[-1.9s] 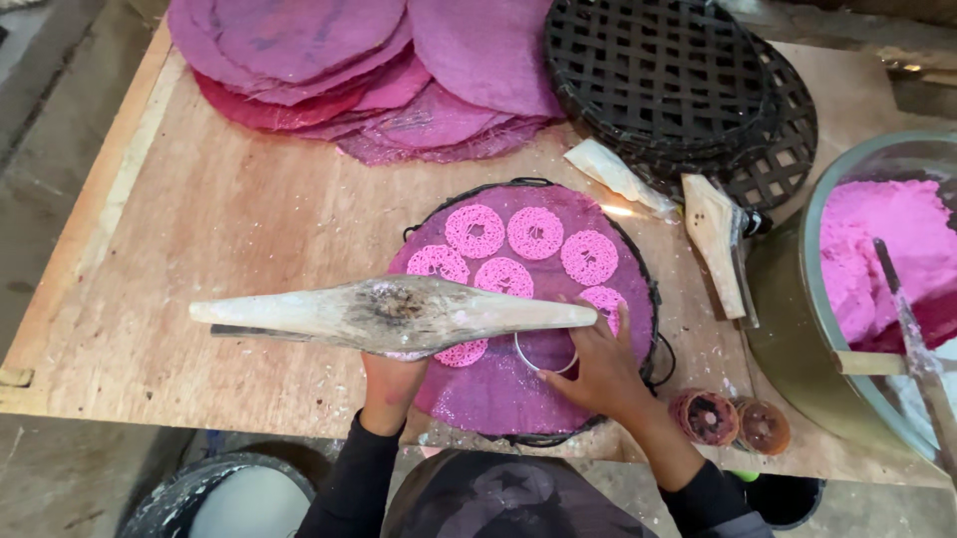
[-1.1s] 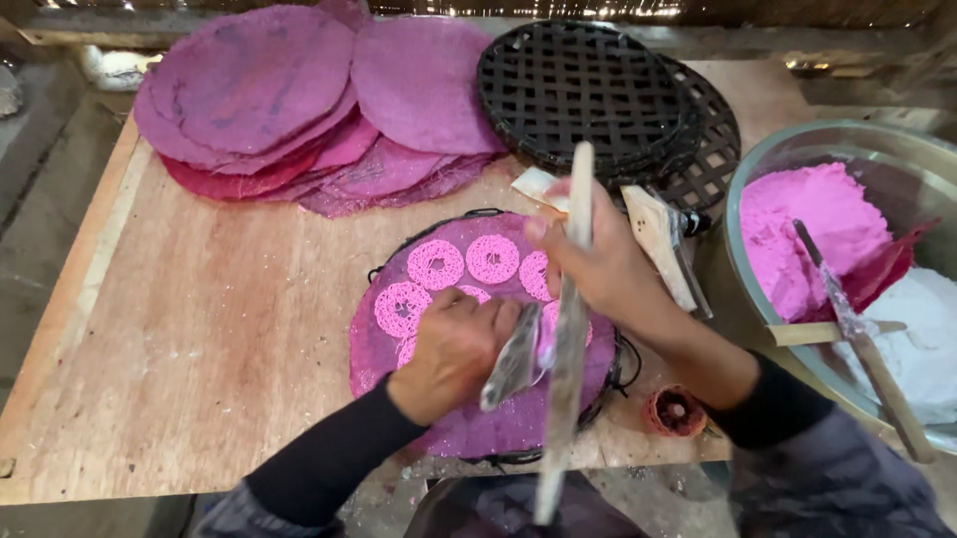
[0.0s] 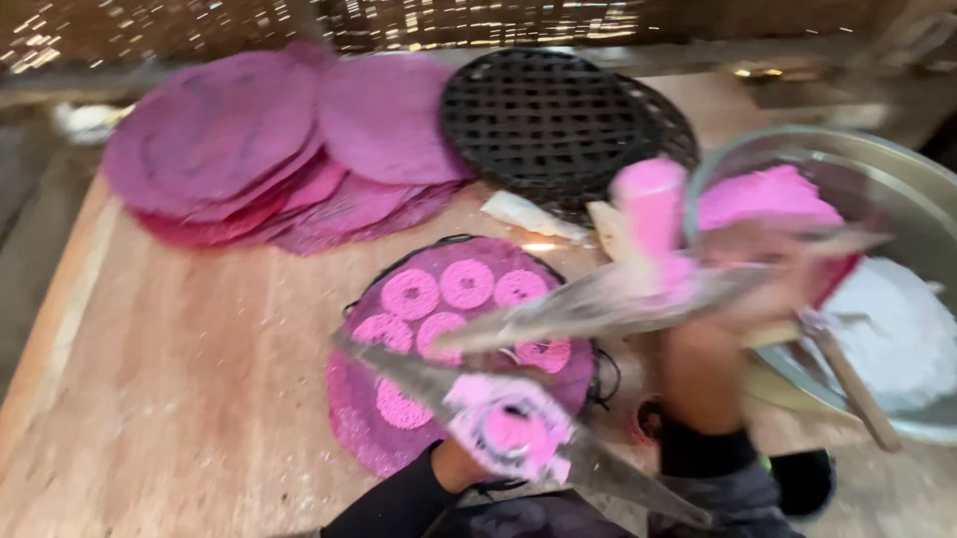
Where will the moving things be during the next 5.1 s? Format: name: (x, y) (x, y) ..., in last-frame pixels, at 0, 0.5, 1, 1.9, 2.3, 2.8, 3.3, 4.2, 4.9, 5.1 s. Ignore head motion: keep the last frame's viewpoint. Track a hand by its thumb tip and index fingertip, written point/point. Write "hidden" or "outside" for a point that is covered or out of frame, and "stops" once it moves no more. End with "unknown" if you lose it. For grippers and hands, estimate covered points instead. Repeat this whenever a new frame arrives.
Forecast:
wooden press handle with white plunger: (653, 284) (481, 295) (473, 294) (517, 243) (461, 243) (439, 243) (431, 231) (472, 338) (620, 330) (601, 341)
wooden press handle with dough barrel: (505, 429) (526, 430) (514, 412) (572, 323) (540, 301) (489, 290) (519, 309) (328, 302) (427, 336) (470, 386)
long knife with brown handle: (830, 351) (818, 296) (879, 281) (859, 317) (656, 335) (597, 334) (656, 342) (801, 302) (780, 305) (780, 305)
left hand: (518, 478)/(546, 428) (439, 377)/(451, 353) (441, 367)/(433, 341) (560, 277)/(539, 252) (555, 280)/(536, 268) (467, 236)/(448, 238) (510, 275)/(501, 266) (366, 282)/(400, 266) (467, 345)/(435, 308) (511, 413)/(486, 371)
right hand: (780, 243)/(749, 270) (793, 308)/(831, 294) (868, 290)/(871, 292) (884, 345)/(884, 327) (672, 359)/(653, 313) (614, 354)/(617, 336) (662, 360)/(658, 340) (751, 265)/(772, 255) (629, 328)/(579, 323) (592, 382)/(590, 310)

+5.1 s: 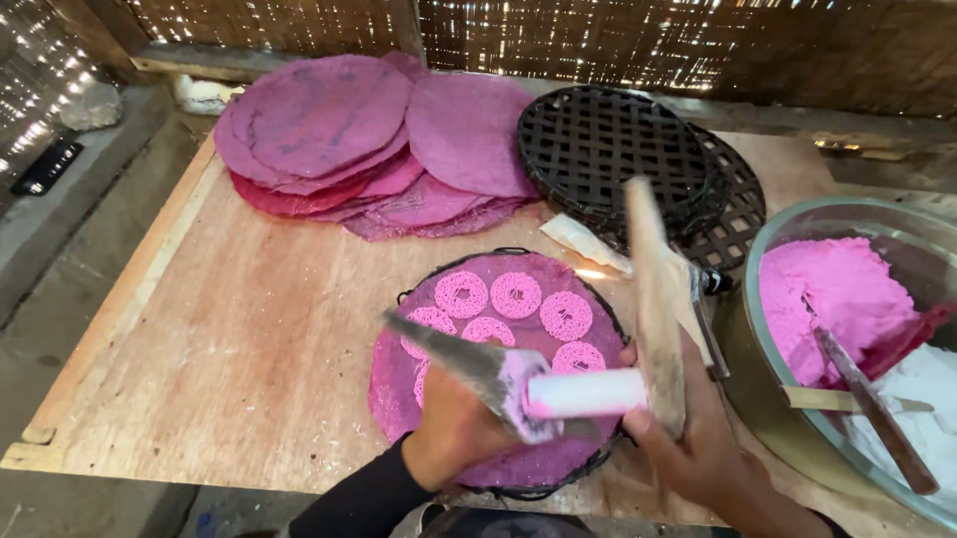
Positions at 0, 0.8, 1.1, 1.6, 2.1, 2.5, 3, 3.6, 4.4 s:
wooden press handle with white plunger: (655, 374) (710, 322) (720, 317) (624, 335) (565, 342) (547, 350) (509, 362) (521, 362) (511, 369)
wooden press handle with dough barrel: (516, 392) (613, 337) (641, 326) (574, 354) (519, 369) (485, 372) (474, 386) (492, 385) (482, 389)
round woven tray lined with purple cloth: (498, 371) (498, 371) (505, 372) (485, 368) (480, 362) stops
left hand: (552, 426)/(534, 381) (533, 458)/(524, 438) (539, 510)/(542, 485) (453, 483)/(457, 451) (305, 302)/(368, 245) (311, 297)/(393, 255) (349, 306)/(376, 331) (376, 317)/(391, 339) (346, 320)/(389, 318)
right hand: (639, 412)/(648, 342) (695, 450)/(636, 398) (716, 421)/(652, 387) (652, 430)/(625, 416) (617, 401)/(613, 385) (592, 369)/(592, 405) (566, 387)/(585, 384) (567, 382)/(612, 399) (563, 392)/(600, 402)

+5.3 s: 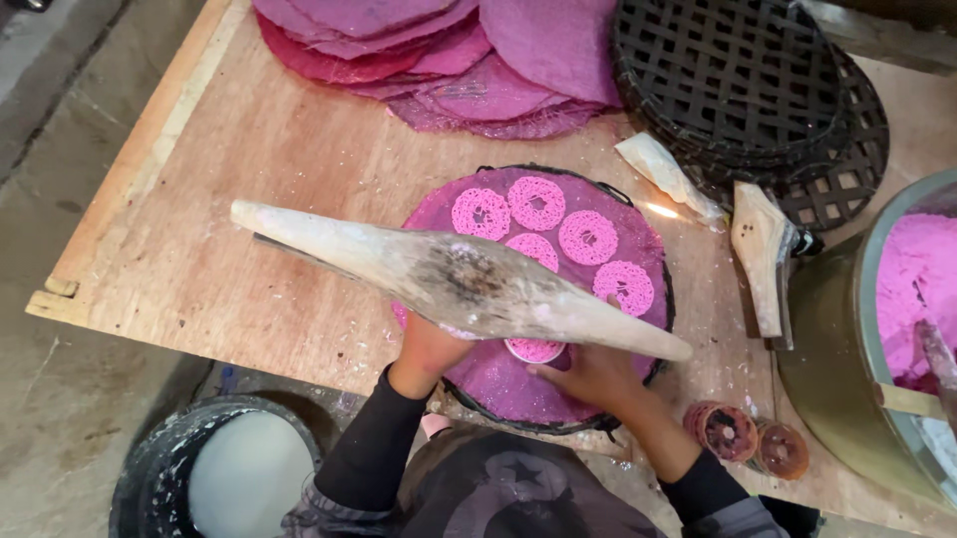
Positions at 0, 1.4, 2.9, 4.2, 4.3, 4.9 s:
wooden press handle with white plunger: (464, 284) (467, 347) (859, 381) (654, 264) (652, 265) (758, 237)
wooden press handle with dough barrel: (441, 317) (452, 299) (610, 384) (648, 383) (648, 384) (745, 358)
thin ring mold: (535, 333) hidden (467, 336) stops
long knife with brown handle: (941, 366) (941, 366) hidden outside outside outside
left hand: (500, 314)/(485, 279) (498, 343)/(486, 313) (644, 414)/(652, 375) (615, 335)/(612, 301) (617, 330)/(618, 301) (751, 298)/(743, 258)
right hand: (532, 369)/(544, 311) (647, 304)/(649, 263) outside outside outside outside

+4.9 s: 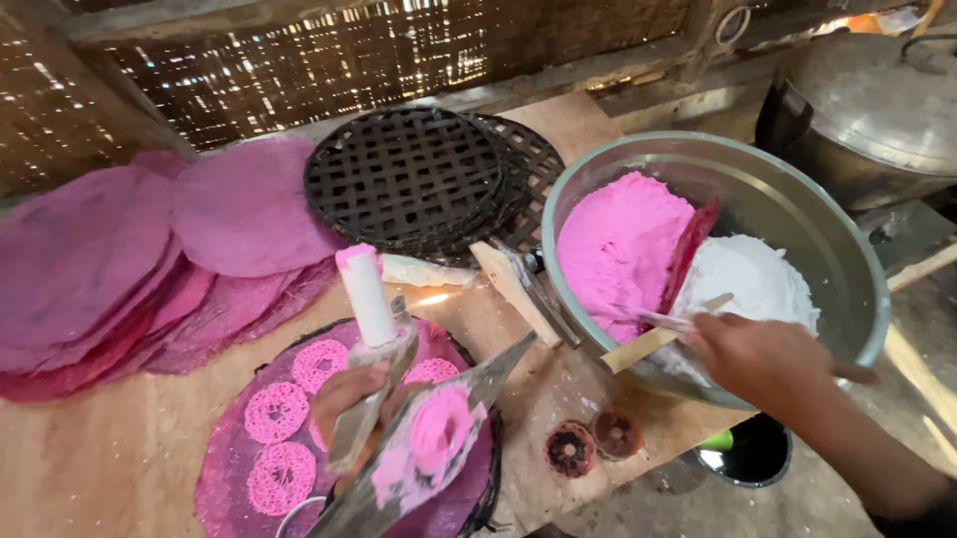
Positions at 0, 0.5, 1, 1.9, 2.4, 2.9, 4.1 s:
wooden press handle with white plunger: (378, 347) (305, 377) (246, 397) outside (439, 431) (315, 529) outside
wooden press handle with dough barrel: (429, 444) (399, 425) (320, 432) outside (196, 491) outside outside
long knife with brown handle: (710, 332) (525, 440) (472, 449) (640, 359) (640, 359) hidden hidden
left hand: (411, 389)/(372, 372) (392, 379)/(365, 380) (319, 395)/(292, 384) outside/(177, 500) (242, 474)/(223, 464) outside outside
right hand: (691, 338)/(705, 329) (558, 451)/(532, 396) (510, 453)/(508, 431) (541, 354)/(541, 315) (438, 428)/(402, 432) outside/(316, 465) (321, 504)/(360, 500)

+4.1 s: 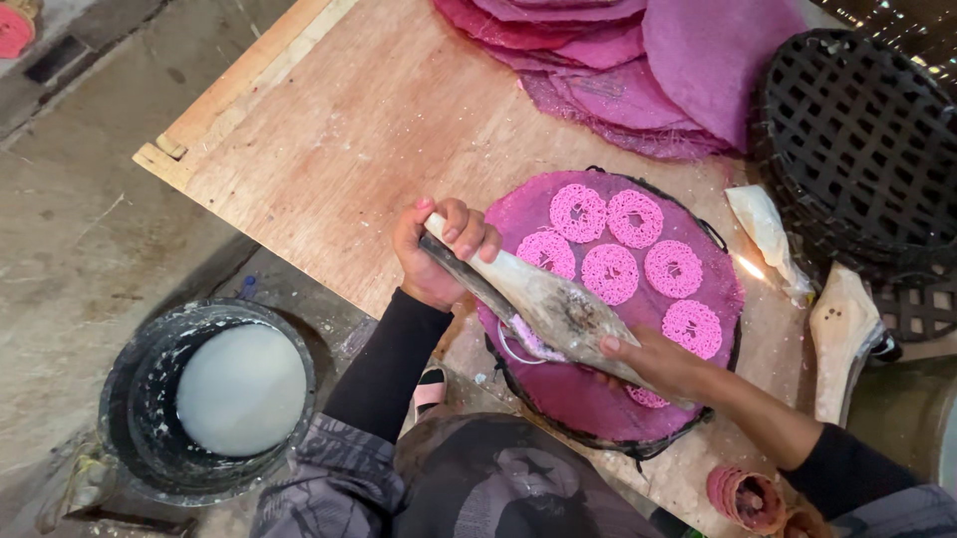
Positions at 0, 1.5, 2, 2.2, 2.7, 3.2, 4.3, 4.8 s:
wooden press handle with white plunger: (565, 314) (584, 315) (585, 314) (544, 279) (529, 273) (540, 266) (560, 288) (601, 376)
wooden press handle with dough barrel: (526, 329) (548, 323) (539, 312) (505, 303) (494, 299) (505, 291) (531, 313) (567, 397)
thin ring mold: (528, 333) (528, 333) (528, 333) (528, 333) (527, 337) (533, 337) (608, 423) (616, 433)
left hand: (423, 200)/(443, 240) (453, 193)/(490, 223) (579, 337)/(590, 279) (563, 323)/(557, 267) (549, 312)/(540, 266) (559, 306)/(548, 262) (584, 332)/(575, 287) (626, 397)/(628, 358)
right hand: (604, 340)/(596, 357) (625, 345)/(651, 383) (643, 361)/(623, 384) (591, 349)/(577, 341) (527, 371)/(519, 338) (523, 370)/(563, 309) (594, 467)/(638, 397) (815, 489)/(842, 451)

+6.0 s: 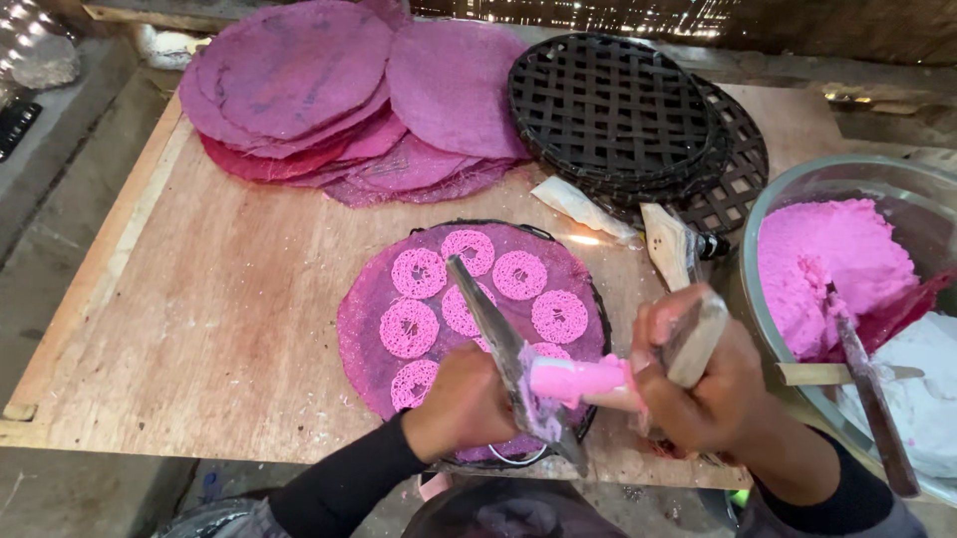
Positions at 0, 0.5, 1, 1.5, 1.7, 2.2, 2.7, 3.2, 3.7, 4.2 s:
wooden press handle with white plunger: (658, 381) (679, 307) (608, 315) (460, 291) (458, 292) (471, 289) (455, 271) (525, 258) (569, 257) (577, 247)
wooden press handle with dough barrel: (526, 386) (545, 392) (452, 303) (409, 404) (416, 398) (423, 391) (407, 380) (496, 364) (567, 360) (587, 349)
long knife with brown handle: (864, 381) (864, 381) (864, 381) (864, 381) (864, 381) (864, 381) (876, 365) (887, 350) outside (925, 279)
left hand: (547, 416)/(546, 369) (597, 394)/(592, 359) (514, 299)/(509, 274) (443, 328)/(387, 313) (449, 327)/(400, 320) (444, 324)/(409, 312) (387, 330)/(379, 297) (483, 305)/(456, 276) (552, 334)/(515, 281) (581, 309)/(581, 287)
right hand: (649, 360)/(653, 332) (802, 281)/(780, 295) (593, 342)/(588, 319) (517, 362)/(515, 345) (524, 354)/(526, 345) (512, 336)/(518, 332) (836, 283)/(832, 272) (889, 359)/(904, 364) outside (873, 271)/(873, 267)

